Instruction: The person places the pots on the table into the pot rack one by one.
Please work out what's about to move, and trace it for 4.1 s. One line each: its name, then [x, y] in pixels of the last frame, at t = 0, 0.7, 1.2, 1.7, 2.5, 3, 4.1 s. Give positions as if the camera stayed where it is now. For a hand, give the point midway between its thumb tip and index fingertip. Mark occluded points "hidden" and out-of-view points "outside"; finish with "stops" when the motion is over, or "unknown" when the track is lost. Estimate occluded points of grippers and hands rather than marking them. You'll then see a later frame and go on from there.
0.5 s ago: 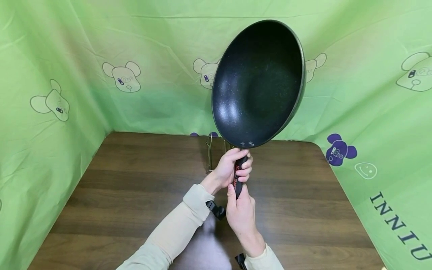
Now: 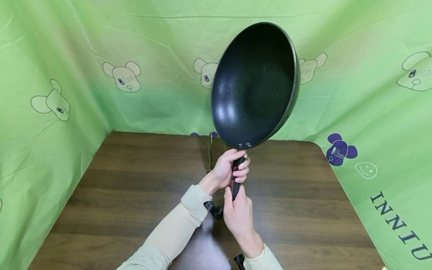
black wok with long handle: [255, 89] [248, 92] [247, 94] [244, 98] [239, 103] [235, 105] [230, 107]
left hand: [256, 156] [252, 158] [250, 160] [248, 162] [245, 164] [242, 165] [239, 164]
right hand: [240, 187] [238, 192] [240, 194] [239, 196] [238, 198] stops

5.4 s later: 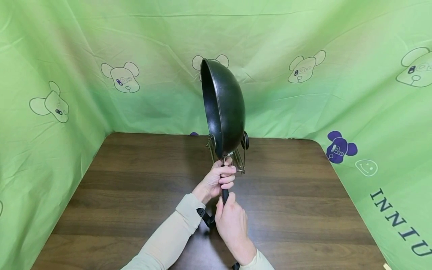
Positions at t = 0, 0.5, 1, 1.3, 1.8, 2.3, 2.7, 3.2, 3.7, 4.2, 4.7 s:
black wok with long handle: [224, 110] [219, 113] [217, 117] [214, 120] [212, 121] [212, 122] [212, 125] [213, 130] [213, 131] [212, 130] [208, 128]
left hand: [242, 169] [239, 170] [238, 171] [236, 172] [235, 174] [235, 175] [237, 180] [239, 184] [239, 185] [237, 184] [232, 182]
right hand: [235, 200] [233, 200] [231, 202] [230, 203] [230, 203] [231, 205] [232, 207] [233, 209] [233, 209] [229, 209] [222, 207]

